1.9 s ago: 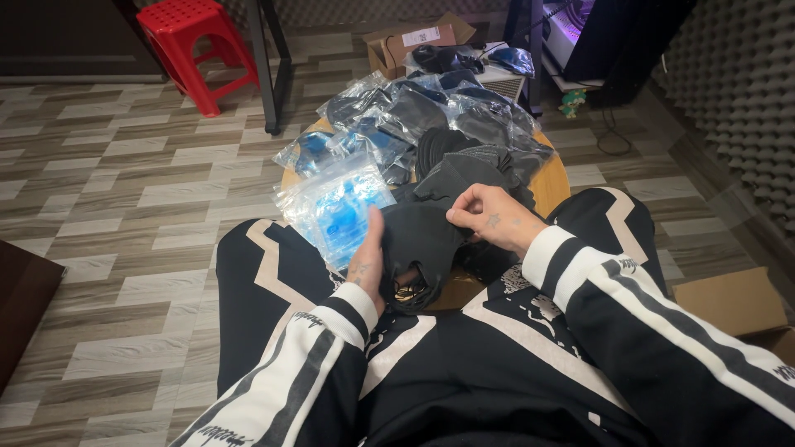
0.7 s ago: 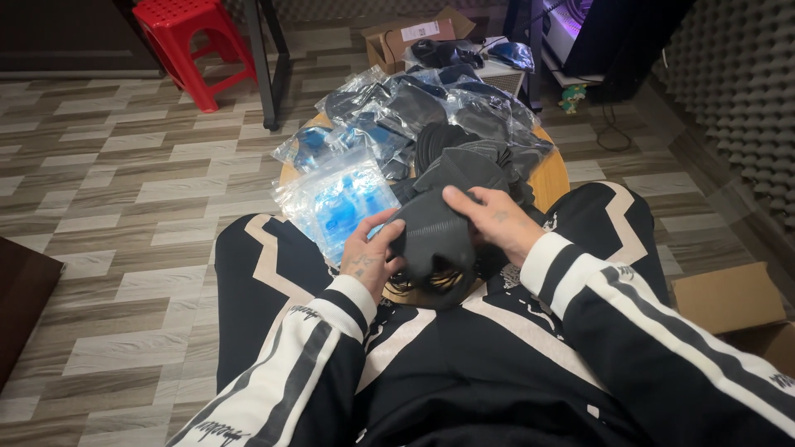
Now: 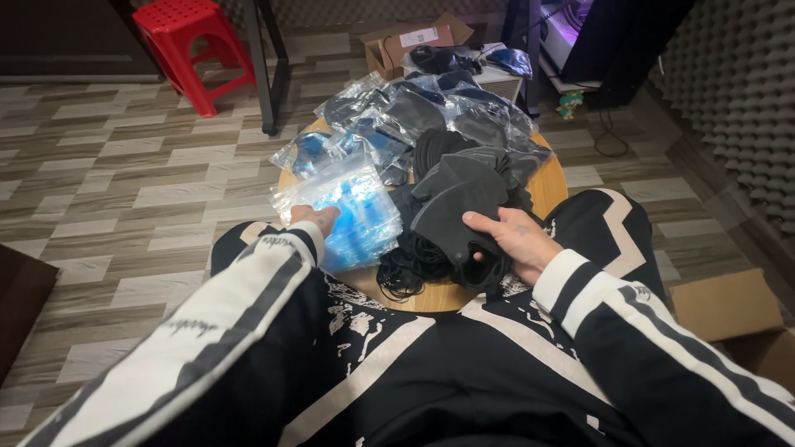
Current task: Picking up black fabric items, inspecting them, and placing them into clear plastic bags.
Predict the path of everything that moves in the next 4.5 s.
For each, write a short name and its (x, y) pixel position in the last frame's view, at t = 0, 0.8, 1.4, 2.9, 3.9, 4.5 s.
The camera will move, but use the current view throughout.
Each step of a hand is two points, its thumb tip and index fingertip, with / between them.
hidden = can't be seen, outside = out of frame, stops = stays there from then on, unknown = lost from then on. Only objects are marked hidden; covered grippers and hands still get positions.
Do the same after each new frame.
stack of black face masks: (462, 221) (461, 225) (465, 204) (446, 209) (432, 198) (450, 165)
clear plastic zip bag: (345, 211) (346, 205) (351, 174) (441, 204) (434, 194) (451, 158)
left hand: (334, 212)/(310, 214) (309, 219)/(305, 207) (349, 157)/(341, 156) (453, 178)/(442, 164) (429, 186)/(415, 185) (415, 152)/(416, 162)
right hand: (463, 216)/(470, 220) (466, 220)/(471, 225) (467, 202)/(473, 197) (471, 182)/(458, 174) (465, 187)/(463, 183) (471, 212)/(460, 214)

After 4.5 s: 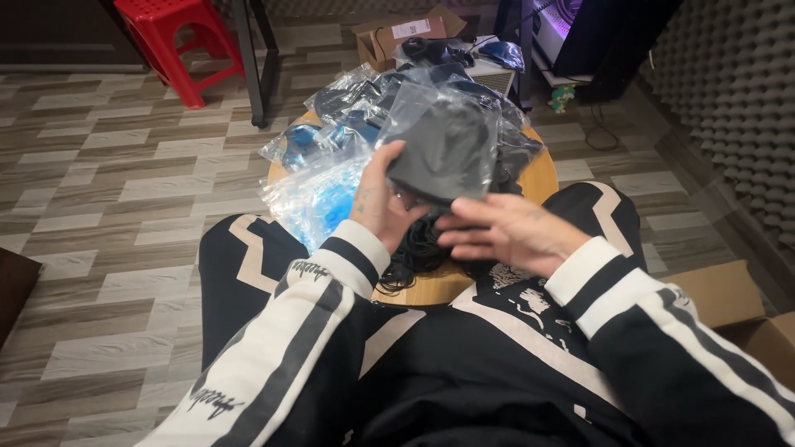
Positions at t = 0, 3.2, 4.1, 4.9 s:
black face mask: hidden (448, 181) (448, 172) (474, 208)
left hand: (404, 137)/(406, 149) (408, 226)/(416, 221) (399, 238)/(404, 232) (387, 202)/(400, 216)

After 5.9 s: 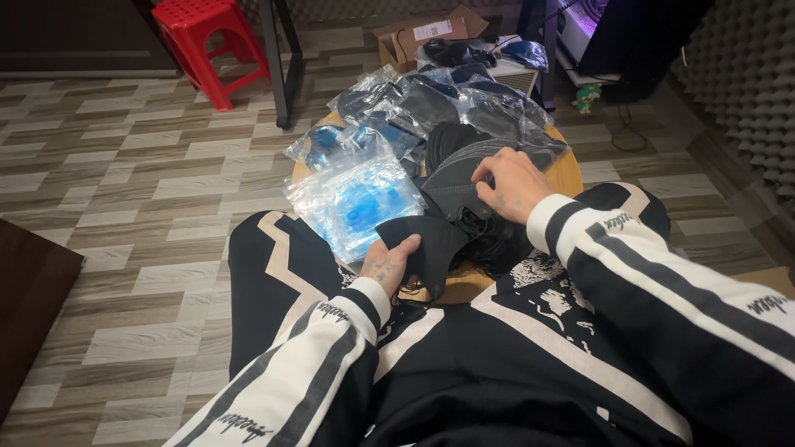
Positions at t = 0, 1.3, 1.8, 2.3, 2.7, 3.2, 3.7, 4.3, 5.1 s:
black face mask: (422, 246) (409, 234) (404, 231) hidden hidden hidden hidden hidden hidden
black face mask: (462, 181) (460, 186) (491, 198) (425, 232) (427, 235) (427, 236) (428, 238) (416, 238) (417, 241)
left hand: (422, 234)/(410, 241) (406, 222)/(392, 232) (399, 216)/(389, 227) (414, 216)/(412, 224) (383, 185)/(394, 218) (366, 195)/(400, 188) (381, 191)/(412, 193) (394, 221)/(387, 234) (395, 221)/(391, 233)
right hand: (483, 188)/(478, 184) (487, 178)/(483, 164) (513, 173)/(508, 174) (462, 215)/(465, 211) (458, 219)/(462, 212) (456, 216)/(451, 220) (449, 213)/(442, 219) (474, 188)/(471, 181) (485, 178)/(485, 172)

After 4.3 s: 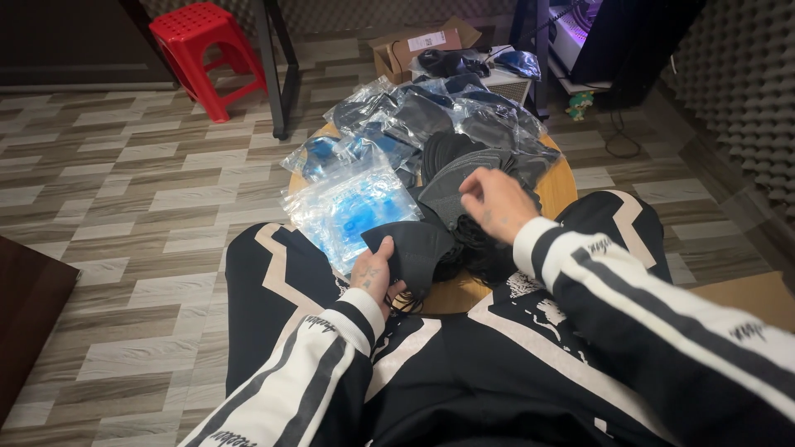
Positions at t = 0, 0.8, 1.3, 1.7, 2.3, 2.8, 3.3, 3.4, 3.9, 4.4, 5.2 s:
black face mask: (455, 186) (455, 186) (466, 190) (474, 190) (415, 253) (419, 248) (421, 248) (420, 244) (416, 248) (420, 243) (409, 250)
left hand: (390, 232)/(384, 246) (391, 233)/(387, 245) (391, 233)/(387, 244) (380, 232)/(375, 245) (397, 233)/(394, 240) (373, 202)/(393, 234) (377, 210)/(403, 206) (364, 212)/(391, 199) (367, 215)/(389, 205) (408, 222)/(410, 229) (398, 235)/(393, 245)
right hand: (469, 200)/(467, 192) (480, 189)/(480, 183) (497, 174)/(497, 168) (504, 163)/(505, 160) (453, 231)/(452, 227) (460, 230)/(462, 227) (453, 227)/(447, 239) (453, 226)/(447, 241) (442, 230)/(439, 241) (442, 219)/(437, 222) (475, 223)/(480, 208)

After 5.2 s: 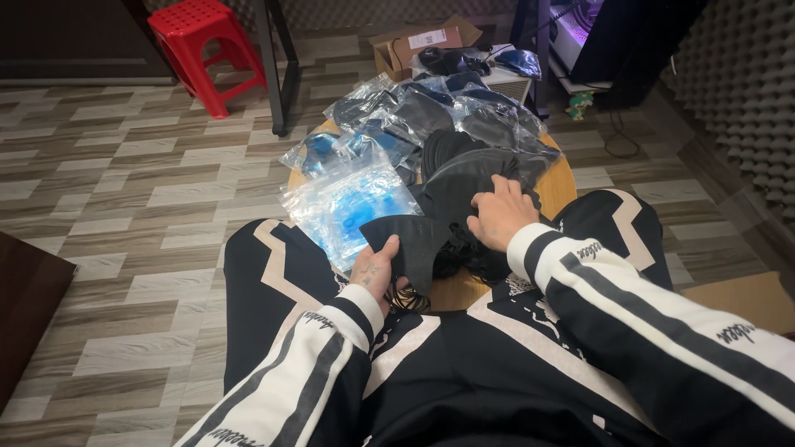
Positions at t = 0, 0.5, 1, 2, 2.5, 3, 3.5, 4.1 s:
black face mask: (460, 186) (465, 197) (462, 213) (426, 244) (422, 243) (425, 246) (414, 250) (415, 250)
left hand: (397, 231)/(391, 241) (396, 231)/(391, 241) (391, 229)/(387, 238) (387, 196)/(391, 230) (363, 207)/(391, 194) (393, 205)/(409, 217) (393, 237)/(387, 249) (395, 236)/(391, 249)
right hand: (474, 219)/(479, 205) (497, 183)/(489, 173) (487, 182)/(478, 187) (455, 222)/(457, 216) (453, 218)/(445, 230) (445, 218)/(440, 227) (469, 199)/(468, 195) (477, 195)/(478, 190)

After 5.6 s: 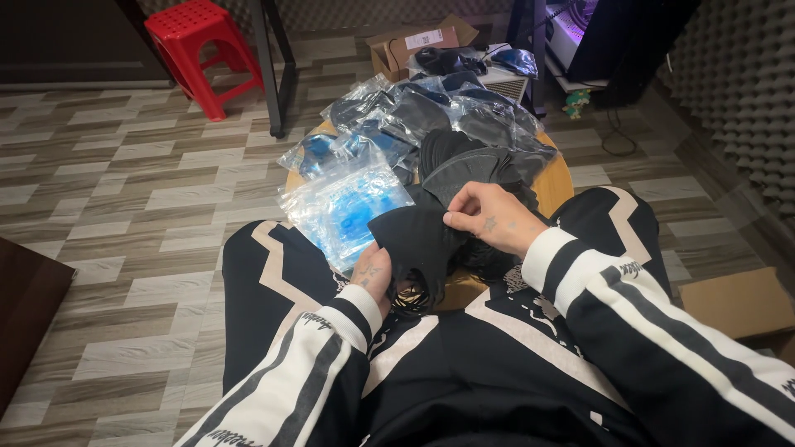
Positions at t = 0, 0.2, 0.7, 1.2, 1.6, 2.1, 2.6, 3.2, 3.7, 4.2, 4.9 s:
black face mask: hidden hidden hidden hidden (458, 181) (458, 181) (457, 183) (456, 186) (461, 192) (481, 175) (422, 244)
left hand: (403, 231)/(398, 236) (396, 220)/(396, 237) (389, 208)/(389, 238) (368, 210)/(400, 204) (408, 222)/(404, 233) (389, 230)/(385, 242) (390, 231)/(385, 241) (390, 229)/(385, 240) (392, 230)/(389, 240) (385, 231)/(384, 241) (397, 223)/(394, 233)
right hand: (452, 220)/(453, 215) (457, 221)/(459, 218) (451, 220)/(451, 222) (441, 224)/(433, 239) (443, 215)/(441, 224) (477, 191)/(476, 186) (476, 193)/(479, 189) (481, 194)/(482, 195) (494, 198)/(501, 192) (525, 168)/(520, 161) (468, 230)/(470, 227)

